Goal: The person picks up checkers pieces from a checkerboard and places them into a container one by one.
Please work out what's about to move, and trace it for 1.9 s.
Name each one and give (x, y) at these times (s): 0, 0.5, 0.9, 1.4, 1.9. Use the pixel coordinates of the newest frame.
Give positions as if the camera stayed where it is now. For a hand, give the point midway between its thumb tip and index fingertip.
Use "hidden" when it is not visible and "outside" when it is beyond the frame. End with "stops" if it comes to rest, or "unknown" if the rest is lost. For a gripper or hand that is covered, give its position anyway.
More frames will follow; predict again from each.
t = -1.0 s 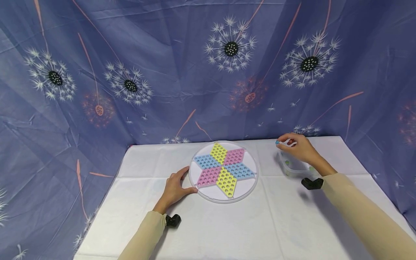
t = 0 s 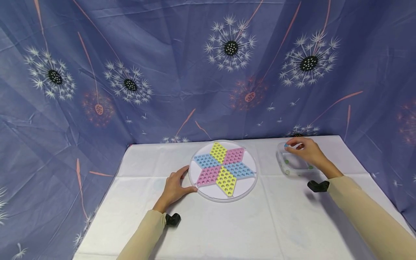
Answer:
small blue checkers marble: (286, 147) (286, 150) (286, 150) (287, 158) (287, 158)

